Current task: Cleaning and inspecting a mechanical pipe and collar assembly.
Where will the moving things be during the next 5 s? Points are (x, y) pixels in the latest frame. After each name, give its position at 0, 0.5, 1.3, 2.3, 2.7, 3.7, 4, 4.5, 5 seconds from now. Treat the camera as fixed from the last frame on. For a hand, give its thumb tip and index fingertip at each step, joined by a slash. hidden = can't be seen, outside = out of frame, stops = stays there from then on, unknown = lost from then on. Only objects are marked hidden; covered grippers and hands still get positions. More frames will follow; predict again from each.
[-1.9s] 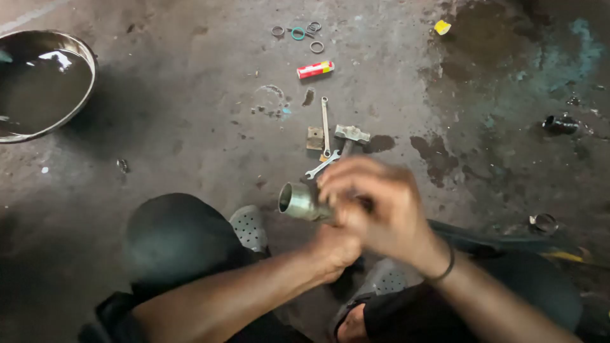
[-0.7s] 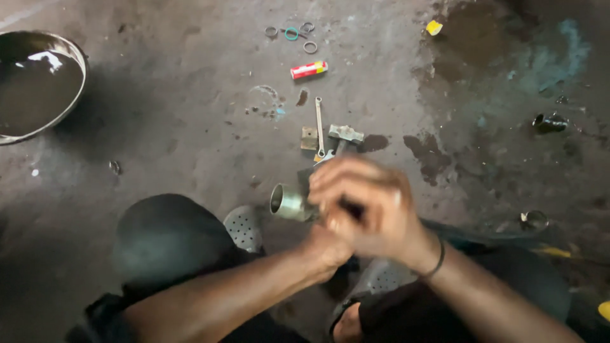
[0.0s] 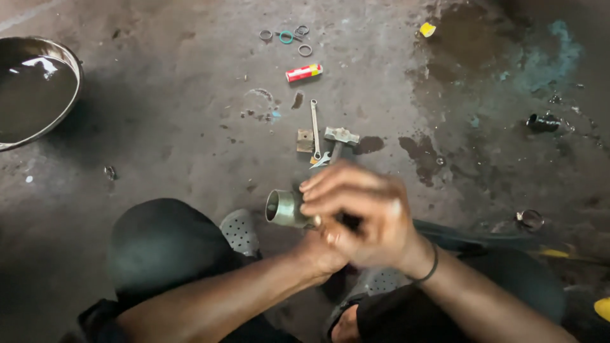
long bent metal pipe with black paint: (429, 232) (424, 237) (436, 231) (436, 235) (441, 233) (428, 234) (436, 234) (403, 225) (406, 229)
grey-green piece of sandpaper: (301, 198) (300, 196) hidden hidden (327, 169) (300, 210) (323, 182) (353, 145) (359, 151)
left hand: (368, 235)/(367, 212) (369, 224)/(368, 208) (315, 230)/(303, 222) (358, 219)/(341, 210) (364, 219)/(350, 209) (372, 217)/(366, 204) (378, 223)/(375, 206) (380, 240)/(380, 207) (382, 242)/(382, 212)
right hand: (316, 220)/(311, 206) (311, 250)/(307, 231) (331, 207)/(329, 195) (328, 246)/(331, 245) (338, 215)/(333, 204) (331, 205)/(328, 196) (332, 222)/(330, 218) (375, 138)/(365, 135) (376, 153)/(364, 140)

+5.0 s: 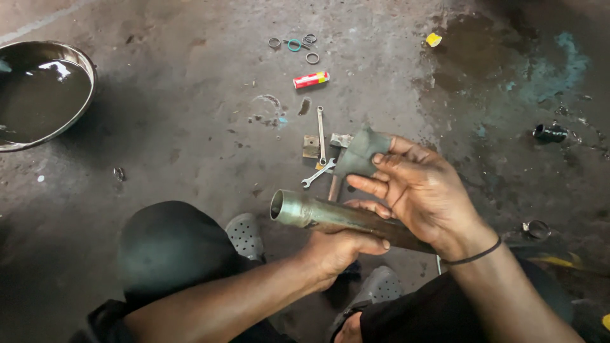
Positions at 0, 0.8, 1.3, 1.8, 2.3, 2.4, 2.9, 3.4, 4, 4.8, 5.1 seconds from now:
long bent metal pipe with black paint: (410, 236) (393, 232) (398, 235) (440, 242) (434, 239) (433, 239) (434, 243) (425, 238) (421, 241) (418, 243) (425, 240)
grey-green piece of sandpaper: (362, 155) (351, 169) (365, 161) (350, 193) (333, 207) (327, 207) (314, 196) (309, 194) (306, 209) (306, 212) hidden
left hand: (385, 249)/(385, 218) (378, 246)/(376, 214) (379, 249)/(378, 217) (369, 230)/(371, 219) (366, 241)/(370, 233) (375, 244)/(383, 229) (372, 244)/(373, 235) (368, 232)/(368, 225) (363, 233)/(378, 218) (347, 235)/(361, 216) (348, 230)/(364, 211)
right hand: (380, 158)/(368, 145) (363, 160)/(344, 146) (371, 160)/(377, 133) (324, 193)/(309, 176) (322, 222)/(311, 196) (316, 226)/(307, 196) (325, 230)/(316, 211) (316, 208)/(315, 199) (317, 248)/(306, 229) (314, 251)/(305, 232) (324, 226)/(318, 210)

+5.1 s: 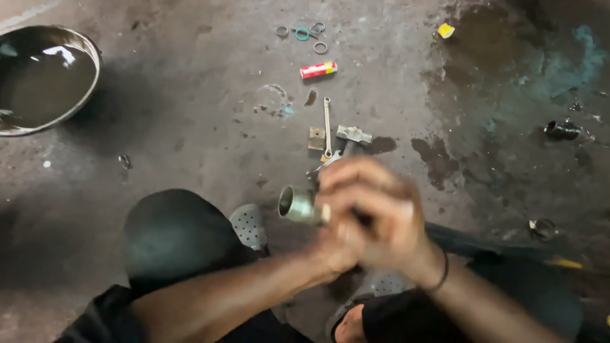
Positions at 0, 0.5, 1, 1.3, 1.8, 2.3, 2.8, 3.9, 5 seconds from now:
long bent metal pipe with black paint: (437, 235) (435, 236) (438, 236) (438, 237) (435, 233) (435, 229) (434, 235) (398, 225) (410, 229)
left hand: (356, 224)/(373, 205) (357, 218)/(380, 203) (372, 228)/(372, 208) (374, 220)/(378, 211) (358, 236)/(362, 215) (341, 227)/(349, 211) (333, 214)/(337, 201) (385, 249)/(389, 238) (382, 218)/(399, 212)
right hand: (336, 220)/(330, 204) (335, 216)/(330, 207) (331, 216)/(327, 205) (333, 203)/(329, 192) (328, 197)/(327, 188) (334, 210)/(338, 199) (333, 234)/(333, 226) (304, 232)/(281, 187) (289, 217)/(283, 180)

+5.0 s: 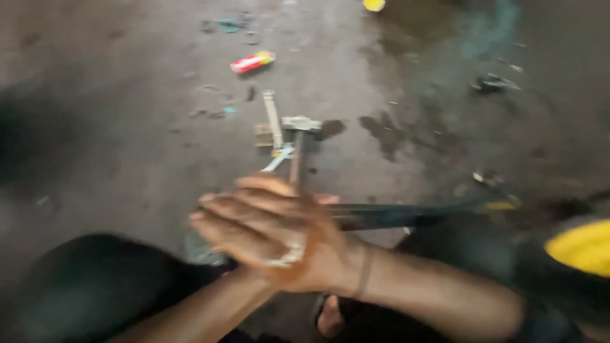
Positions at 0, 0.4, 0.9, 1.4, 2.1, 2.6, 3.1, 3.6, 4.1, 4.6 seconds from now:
long bent metal pipe with black paint: (367, 216) (332, 226) (380, 224) (328, 250) (375, 258) (375, 257) (376, 253) (375, 256) (374, 261) (364, 261)
grey-green piece of sandpaper: hidden hidden (231, 225) (201, 282) hidden hidden hidden hidden hidden hidden
left hand: (344, 205)/(360, 195) (383, 217)/(401, 207) (256, 221)/(268, 190) (360, 258)/(365, 245) (384, 251)/(382, 245) (368, 253)/(372, 242) (367, 252)/(371, 245) (366, 251)/(367, 246) (366, 259)/(371, 248) (374, 258)/(379, 246)
right hand: (225, 251)/(199, 218) (168, 269)/(148, 231) (226, 250)/(206, 206) (216, 332)/(171, 334) (264, 313)/(245, 286) (273, 326)/(255, 305) (272, 339)/(264, 312) (270, 338)/(260, 318) (260, 329)/(252, 306) (252, 331)/(252, 308)

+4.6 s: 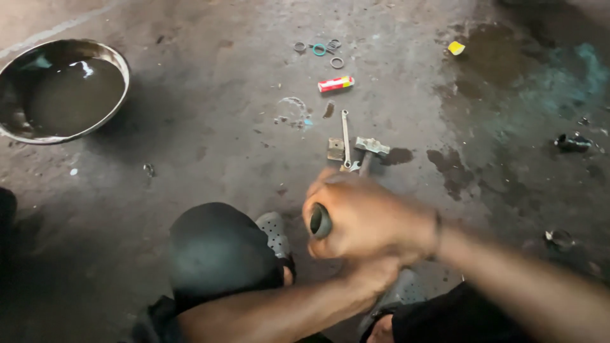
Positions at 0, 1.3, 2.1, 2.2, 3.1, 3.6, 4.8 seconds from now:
long bent metal pipe with black paint: (419, 248) (429, 245) (415, 231) (412, 230) (469, 237) (466, 231) (465, 233)
grey-green piece of sandpaper: hidden (403, 167) (371, 150) (374, 152) (345, 192) (334, 188) hidden
left hand: (423, 254)/(428, 248) (411, 249)/(402, 227) (393, 227)/(384, 205) (391, 226)/(386, 214) (372, 232)/(368, 223) (269, 176)/(302, 168) (345, 191)/(359, 171)
right hand: (320, 272)/(323, 254) (363, 184)/(367, 168) (355, 152)/(358, 158) (350, 160)/(360, 153) (320, 217)/(318, 172) (313, 210)/(313, 181) (372, 249)/(405, 213)

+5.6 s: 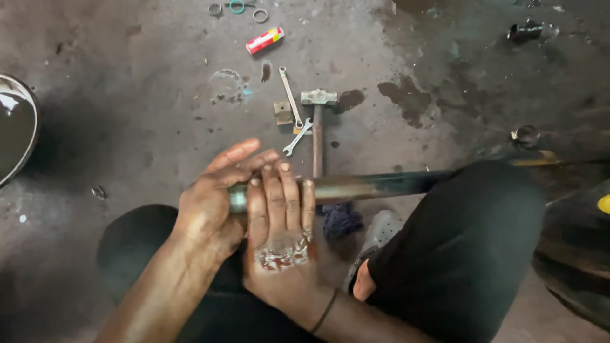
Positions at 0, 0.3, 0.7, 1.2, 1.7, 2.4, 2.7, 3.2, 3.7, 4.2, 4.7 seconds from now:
left hand: (243, 168)/(256, 145) (242, 159)/(252, 141) (238, 163)/(252, 135) (233, 168)/(251, 138) (228, 165)/(242, 141) (221, 164)/(217, 157) (209, 165)/(207, 160) (211, 165)/(208, 163) (214, 170)/(212, 165) (212, 164)/(205, 159) (208, 161)/(211, 156)
right hand: (260, 233)/(268, 182) (314, 210)/(331, 178) (331, 205)/(349, 166) (334, 204)/(338, 167) (328, 201)/(329, 165) (272, 206)/(281, 173) (346, 202)/(357, 166) (344, 206)/(353, 174) (352, 198)/(360, 167) (346, 199)/(346, 168) (335, 200)/(338, 166)

